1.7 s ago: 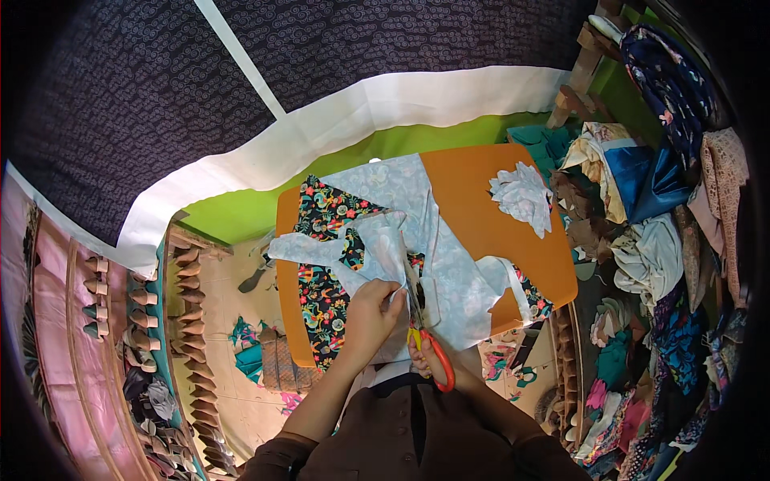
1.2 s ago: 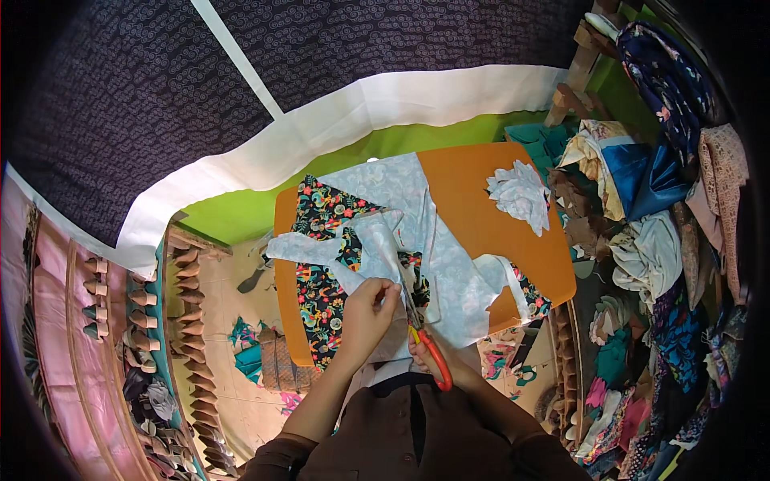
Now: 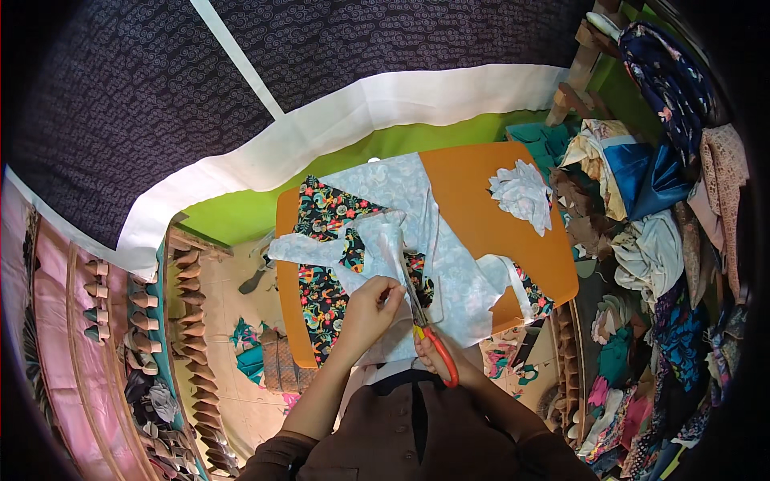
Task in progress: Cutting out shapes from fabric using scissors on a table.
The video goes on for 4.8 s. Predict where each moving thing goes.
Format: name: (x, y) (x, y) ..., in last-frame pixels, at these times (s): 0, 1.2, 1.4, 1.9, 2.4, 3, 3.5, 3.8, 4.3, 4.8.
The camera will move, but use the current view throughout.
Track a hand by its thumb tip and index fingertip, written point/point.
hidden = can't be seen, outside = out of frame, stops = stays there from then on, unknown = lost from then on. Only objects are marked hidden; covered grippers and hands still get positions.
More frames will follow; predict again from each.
left hand: (403, 288)/(396, 290) (389, 284)/(387, 292) (390, 283)/(386, 290) (386, 278)/(388, 278) (385, 280)/(382, 281) (392, 296)/(387, 274) (384, 291)/(369, 291) (393, 290)/(379, 282) (398, 298)/(396, 299) (397, 294)/(395, 297)
right hand: (421, 338)/(417, 343) (416, 340)/(419, 344) (414, 339)/(417, 342) (415, 343)/(419, 344) (418, 343)/(411, 348) (421, 350)/(419, 344) (424, 354)/(427, 348) (429, 352)/(430, 350) (431, 352)/(431, 343) (430, 343)/(431, 351)

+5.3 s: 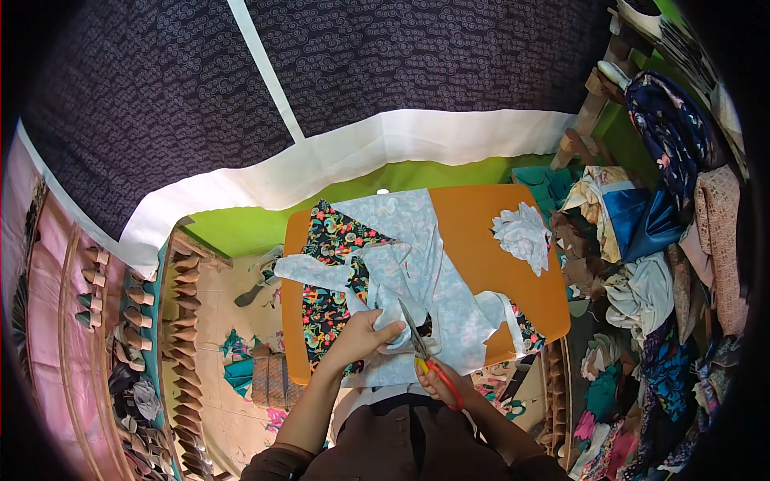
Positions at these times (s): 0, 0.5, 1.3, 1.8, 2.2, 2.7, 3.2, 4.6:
right hand: (424, 374)/(419, 375) (430, 366)/(421, 374) (430, 366)/(418, 375) (431, 367)/(423, 378) (430, 371)/(424, 374) (434, 368)/(426, 377) (434, 369)/(430, 372) (431, 372)/(436, 375)

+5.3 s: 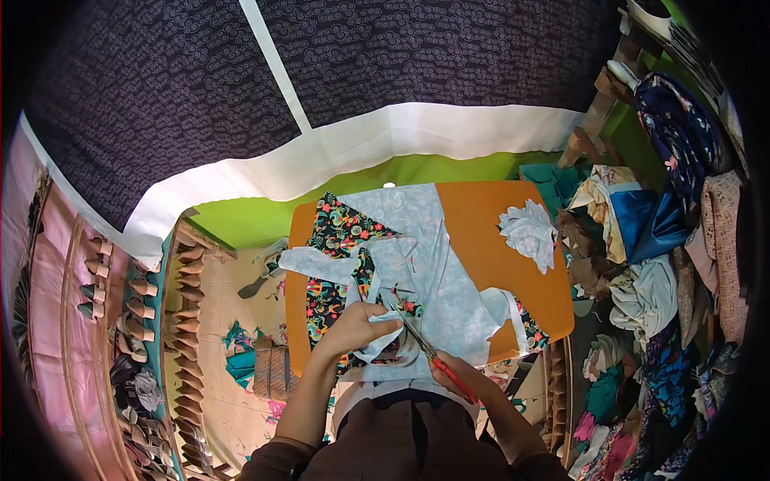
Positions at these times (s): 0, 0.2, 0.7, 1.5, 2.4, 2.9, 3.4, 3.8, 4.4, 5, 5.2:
red and yellow handled scissors: (430, 352) (429, 351) (429, 353) (435, 356) (437, 353) (443, 324) (434, 311) (425, 319) (513, 235) (443, 207) (428, 213)
left hand: (399, 325)/(392, 327) (404, 326)/(397, 327) (400, 326)/(394, 326) (407, 333)/(398, 335) (406, 335)/(396, 337) (408, 310)/(400, 320) (415, 305)/(408, 298) (384, 277)/(375, 275) (366, 299)/(362, 298) (394, 329)/(412, 321) (385, 317)/(401, 310)
right hand: (427, 375)/(436, 369) (426, 374)/(434, 367) (431, 369)/(437, 373) (438, 374)/(444, 377) (437, 367)/(439, 371) (431, 344)/(429, 347) (409, 340)/(420, 329) (406, 352)/(420, 334) (482, 269)/(496, 258) (437, 232)/(441, 230) (427, 234)/(435, 236)

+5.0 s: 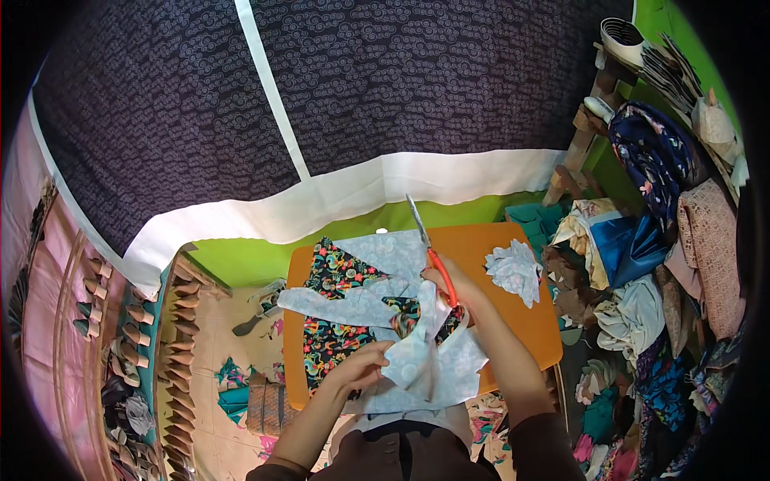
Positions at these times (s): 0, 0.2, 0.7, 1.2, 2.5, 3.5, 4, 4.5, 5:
red and yellow handled scissors: (431, 250) (416, 256) (416, 273) (409, 242) (498, 304) (500, 307) (505, 258) (501, 308) (518, 327)
floral fabric with pale blue reverse: (387, 320) (387, 319) (386, 319) (387, 317) (405, 318) (402, 324) (415, 311) (398, 321) (401, 323)
left hand: (387, 361)/(403, 354) (378, 351)/(393, 344) (391, 350)/(389, 347) (400, 351)/(416, 342) (449, 337)/(451, 338) (451, 351)/(442, 354) (397, 295)/(409, 283) (444, 344)/(454, 341) (486, 356)/(479, 346)
right hand: (425, 273)/(429, 271) (417, 275)/(424, 277) (413, 290)/(432, 295) (403, 259)/(419, 255) (485, 312)/(479, 315) (481, 331)/(486, 317) (487, 286)/(488, 270) (480, 328)/(481, 313) (508, 338)/(508, 334)

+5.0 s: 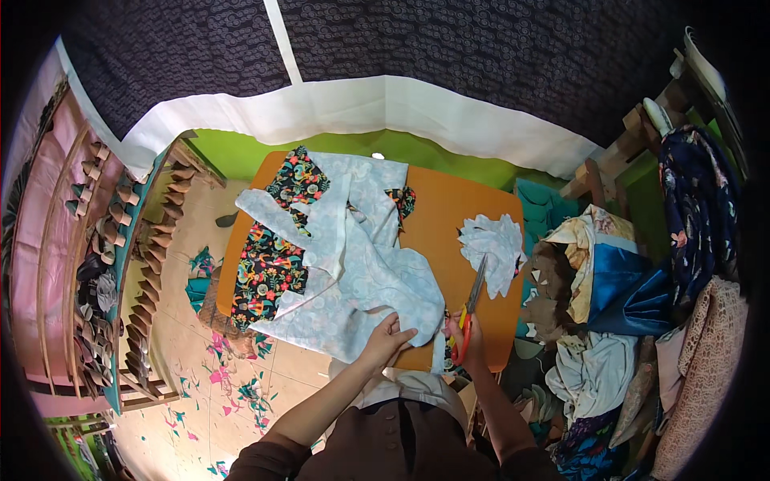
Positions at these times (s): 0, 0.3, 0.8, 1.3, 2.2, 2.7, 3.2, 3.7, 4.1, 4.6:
red and yellow handled scissors: (468, 314) (470, 334) (450, 348) (445, 343) (442, 348) stops
left hand: (416, 331)/(415, 316) (427, 299)/(424, 282) (446, 288)/(439, 278) (444, 302)/(422, 279) (436, 311)/(406, 287) (436, 319)/(402, 288) (435, 321)/(403, 290) (434, 325)/(405, 290) (433, 331)/(407, 294) (427, 341)/(402, 299)
right hand: (452, 322)/(454, 317) (458, 349)/(454, 339) (446, 366)/(437, 360) (435, 358)/(433, 349) (434, 362)/(437, 367) (442, 361)/(434, 369) (445, 357)/(438, 374) stops

